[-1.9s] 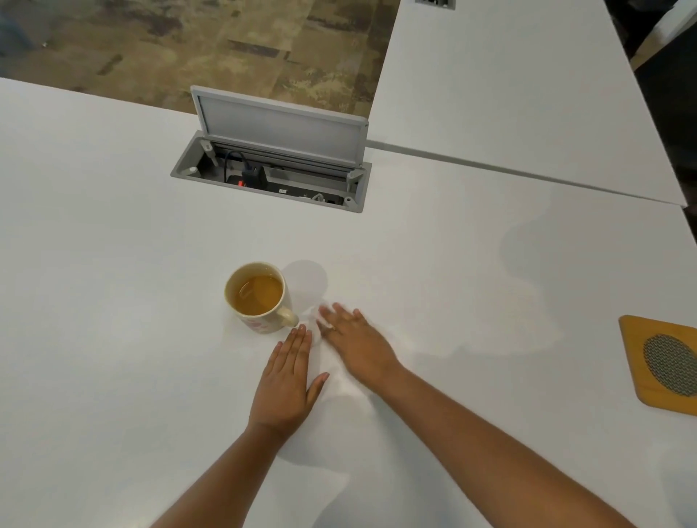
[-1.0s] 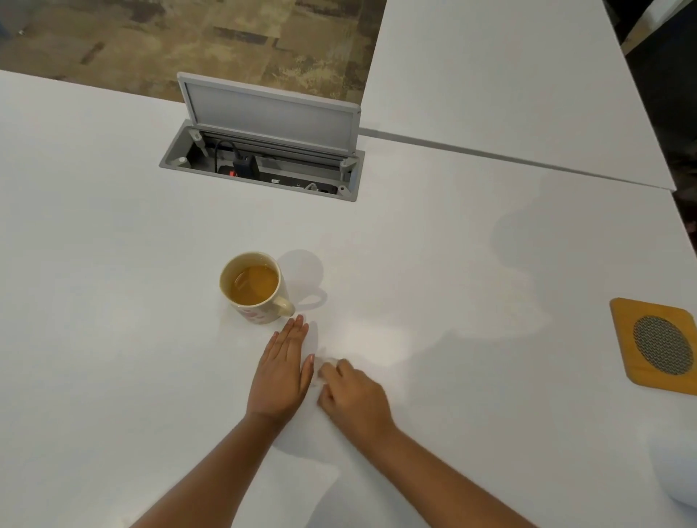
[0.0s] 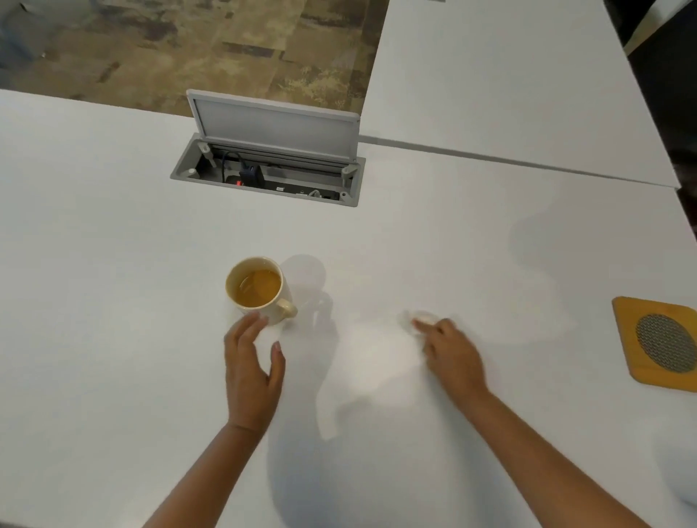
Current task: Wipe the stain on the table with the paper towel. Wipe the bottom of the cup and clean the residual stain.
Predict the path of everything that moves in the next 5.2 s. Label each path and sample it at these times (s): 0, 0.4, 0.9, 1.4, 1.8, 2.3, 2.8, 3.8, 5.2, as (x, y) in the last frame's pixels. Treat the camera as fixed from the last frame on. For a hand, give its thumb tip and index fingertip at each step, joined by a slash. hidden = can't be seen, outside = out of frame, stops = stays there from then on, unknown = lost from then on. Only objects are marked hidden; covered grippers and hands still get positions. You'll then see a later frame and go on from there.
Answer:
crumpled white paper towel: (420, 323) (389, 363) (384, 374) (412, 368) (402, 383) (419, 387) (441, 392) hidden (394, 389)
cream mug with red pattern: (258, 291) (258, 291) (259, 289) (280, 293) (379, 340) (411, 355) (437, 340) (443, 313) (395, 303)
left hand: (277, 337)/(263, 314) (283, 314)/(218, 274) (285, 307)/(213, 250) (314, 312)/(230, 253) (409, 387)/(354, 300) (445, 407)/(393, 310) (478, 400)/(416, 295) (493, 362)/(414, 268) (441, 344)/(375, 271)
right hand: (429, 344)/(418, 323) (392, 386)/(395, 359) (380, 363)/(377, 354) (410, 361)/(408, 355) (403, 349)/(390, 336) (414, 349)/(396, 338) (454, 374)/(429, 332) (416, 356)/(389, 323) (387, 379)/(379, 367)

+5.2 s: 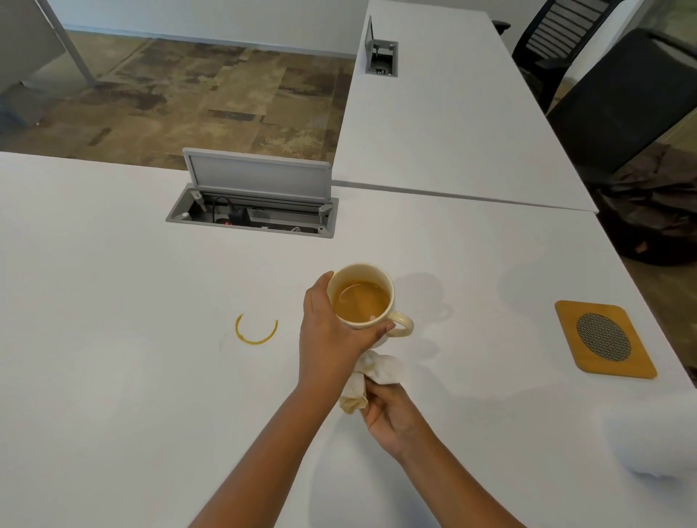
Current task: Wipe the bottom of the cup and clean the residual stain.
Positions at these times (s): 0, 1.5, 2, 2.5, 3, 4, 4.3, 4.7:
crumpled white paper towel: (368, 378) (258, 295) (256, 351) (276, 335) (359, 291) (311, 352) (349, 351) (457, 373)
cream mug with red pattern: (362, 298) (168, 337) (202, 321) (197, 314) (224, 311) (241, 316) stops
left hand: (398, 325)/(344, 275) (210, 348)/(141, 316) (238, 331)/(177, 300) (235, 323)/(169, 295) (262, 321)/(209, 292) (261, 328)/(195, 298) (312, 395)/(300, 356) (319, 377)/(314, 351)
right hand: (362, 370)/(354, 360) (268, 290)/(272, 298) (249, 346)/(248, 346) (287, 344)/(278, 321) (374, 299)/(367, 289) (320, 368)/(304, 345) (363, 361)/(348, 343) (465, 391)/(464, 377)

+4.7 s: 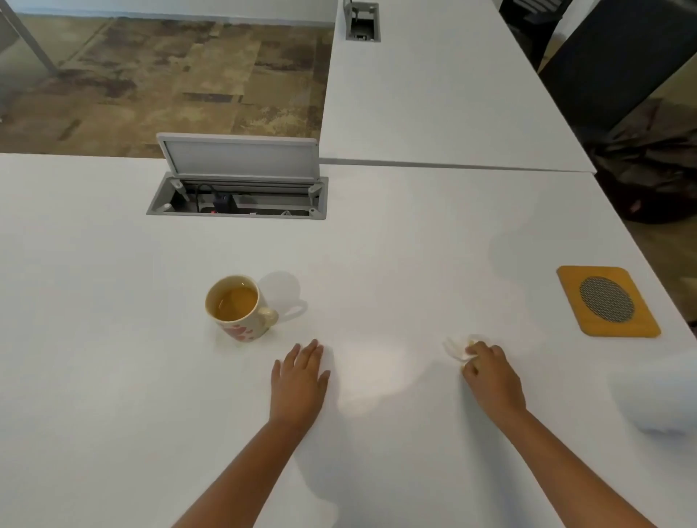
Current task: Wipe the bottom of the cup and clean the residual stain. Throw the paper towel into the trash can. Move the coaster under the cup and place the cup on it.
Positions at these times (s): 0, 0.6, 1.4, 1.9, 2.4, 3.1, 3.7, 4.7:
crumpled white paper towel: (463, 348) (367, 385) (611, 381) outside hidden hidden hidden hidden
left hand: (323, 363)/(316, 337) (359, 352)/(375, 357) (608, 393)/(602, 395) outside outside outside (597, 349)/(579, 331) (594, 290)/(577, 286)
right hand: (472, 365)/(470, 352) (361, 391)/(357, 382) (649, 347)/(610, 361) outside outside outside (616, 341)/(605, 335) (626, 308)/(645, 314)

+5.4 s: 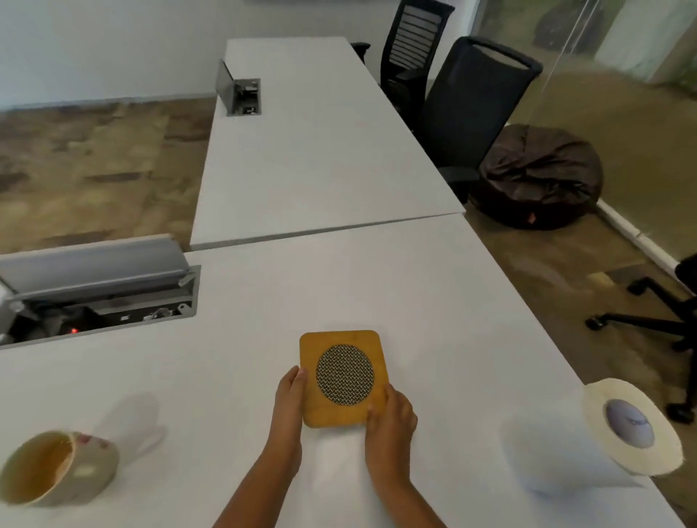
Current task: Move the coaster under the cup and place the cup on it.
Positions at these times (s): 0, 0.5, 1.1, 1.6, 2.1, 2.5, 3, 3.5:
cream mug with red pattern: (57, 468) (57, 468) (57, 468) (57, 468) (52, 473) (75, 462) (202, 415) (240, 416)
square wooden coaster with mesh center: (344, 376) (249, 424) stops
left hand: (304, 367)/(315, 365) (191, 433)/(204, 427) (187, 428)/(207, 429) (95, 522)/(105, 516) outside outside/(21, 465) (135, 432)/(167, 416) (184, 419)/(209, 412)
right hand: (373, 406)/(385, 382) (293, 447)/(288, 416) (275, 456)/(277, 441) (184, 453)/(189, 436) (75, 475)/(90, 468) (110, 459)/(101, 470) (231, 419)/(224, 428) (264, 426)/(265, 437)

